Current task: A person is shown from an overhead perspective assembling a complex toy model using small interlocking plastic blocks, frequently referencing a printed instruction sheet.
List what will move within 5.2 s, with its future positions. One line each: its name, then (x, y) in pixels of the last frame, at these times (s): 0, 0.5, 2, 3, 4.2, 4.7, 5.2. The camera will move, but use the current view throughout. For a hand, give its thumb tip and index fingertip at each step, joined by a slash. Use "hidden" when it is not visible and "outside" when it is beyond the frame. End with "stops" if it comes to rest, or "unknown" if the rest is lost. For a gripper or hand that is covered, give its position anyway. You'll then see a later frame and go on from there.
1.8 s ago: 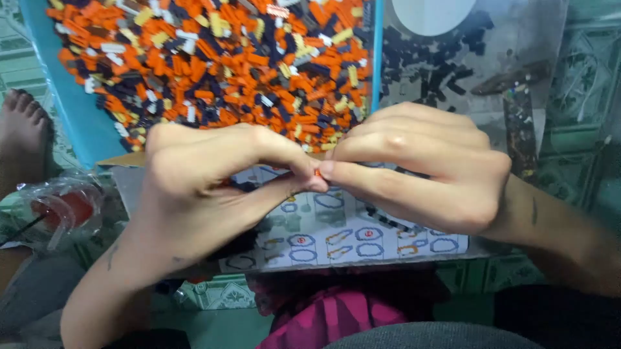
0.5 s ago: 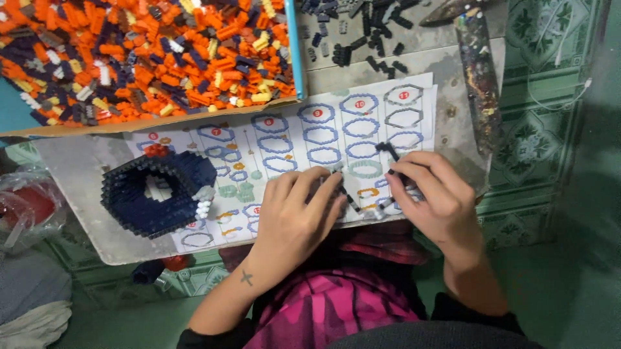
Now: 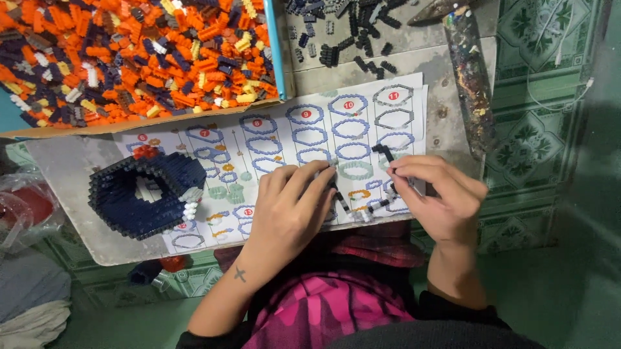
right hand: (391, 167)/(393, 169) (395, 156)/(395, 154) (350, 156)/(348, 157) (350, 157)/(348, 160) (409, 80)/(412, 71) (393, 58)/(382, 40) (380, 138)/(383, 135)

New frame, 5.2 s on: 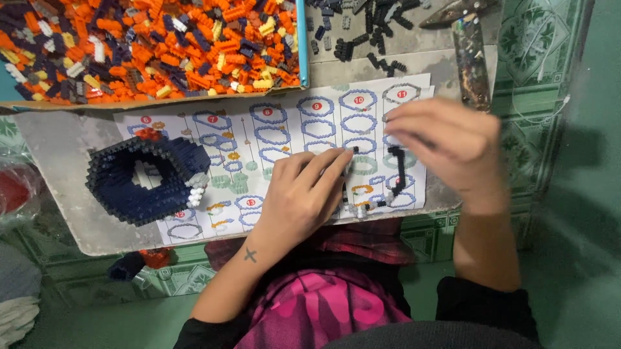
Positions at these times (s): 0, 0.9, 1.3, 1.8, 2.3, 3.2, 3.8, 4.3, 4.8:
black and grey block ring: (374, 181) (367, 182) (366, 183) (365, 183) (366, 182) (365, 183) (362, 182) stops
right hand: (386, 133)/(390, 130) (359, 149)/(358, 142) (358, 149)/(359, 143) (355, 152)/(357, 145) (359, 149)/(358, 147) (364, 143)/(359, 147) (360, 147)/(359, 150) (359, 146)/(356, 151) (359, 151)/(354, 151)

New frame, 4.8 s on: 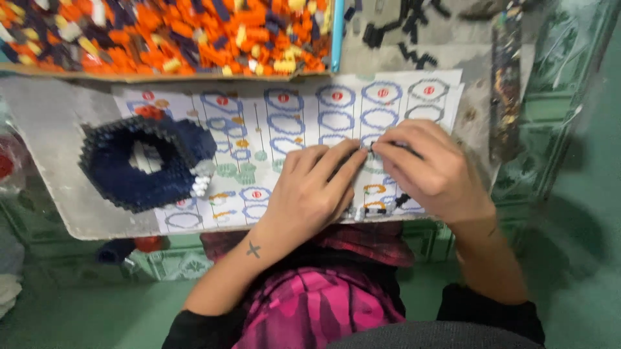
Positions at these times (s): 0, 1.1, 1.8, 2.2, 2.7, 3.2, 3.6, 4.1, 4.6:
right hand: (380, 148)/(375, 148) (431, 103)/(430, 107) (381, 147)/(384, 141) (384, 149)/(387, 145) (388, 109)/(396, 106) (362, 27)/(368, 18) (472, 67)/(469, 67) (447, 70)/(446, 56) (427, 19)/(431, 9)

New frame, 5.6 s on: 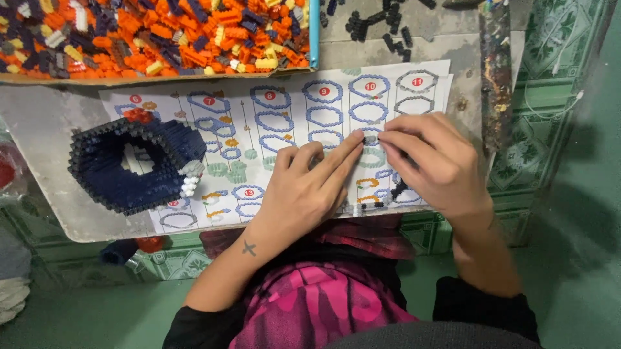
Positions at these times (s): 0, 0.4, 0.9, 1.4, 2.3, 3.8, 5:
left hand: (347, 170)/(359, 143) (345, 171)/(358, 143) (345, 171)/(358, 144) (342, 171)/(358, 143) (346, 177)/(359, 149) outside outside
right hand: (381, 138)/(383, 132) (377, 138)/(379, 137) (380, 137)/(379, 139) (377, 145)/(378, 137) (396, 131)/(390, 133) (390, 129)/(385, 120) (394, 123)/(389, 122)

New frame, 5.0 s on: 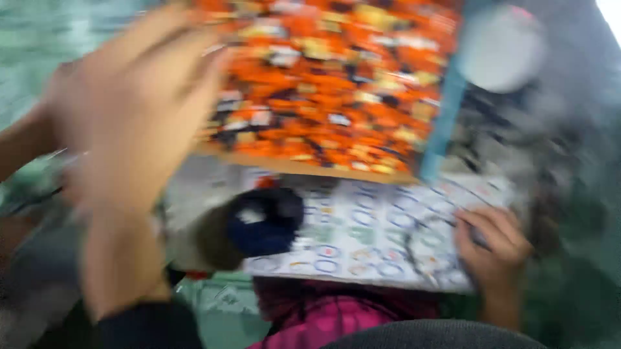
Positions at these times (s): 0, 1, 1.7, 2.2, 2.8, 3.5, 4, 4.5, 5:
small light grey block: (498, 157) (498, 157) (498, 157) (498, 157) (498, 157) (498, 157) (498, 157) (498, 157) (509, 164)
left hand: (223, 47)/(216, 35) (434, 262)/(437, 252) (425, 235)/(434, 229) stops
right hand: (461, 215)/(458, 214) (449, 271)/(452, 270) (459, 226)/(457, 227) (450, 222)/(447, 223) (448, 220)/(445, 222) (447, 220)/(445, 221) (447, 220)/(444, 222) (444, 230)/(445, 222) (512, 165)/(513, 159)

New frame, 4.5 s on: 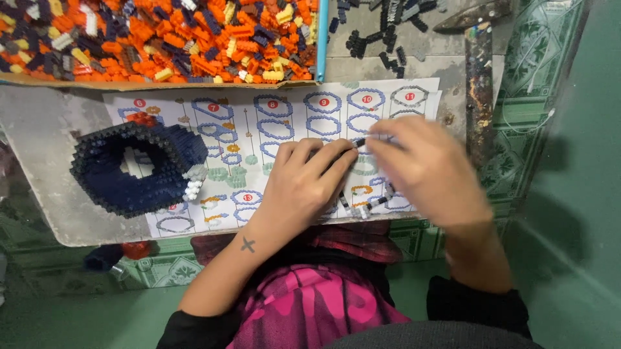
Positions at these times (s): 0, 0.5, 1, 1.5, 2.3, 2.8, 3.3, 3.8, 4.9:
black and grey block ring: (366, 178) (369, 178) (367, 177) (363, 176) (358, 177) (354, 177) (354, 178) (353, 178) (360, 179)
small light grey block: (419, 55) (430, 61) (412, 130) (395, 124) (368, 143) (367, 142) (368, 142) (366, 142) hidden
right hand: (368, 153)/(366, 143) (431, 58)/(430, 50) (413, 138)/(416, 129) (399, 134)/(399, 124) (372, 145)/(370, 147) (373, 142)/(369, 148) (370, 146)/(369, 147) (371, 145)/(369, 147) (406, 141)/(401, 133)

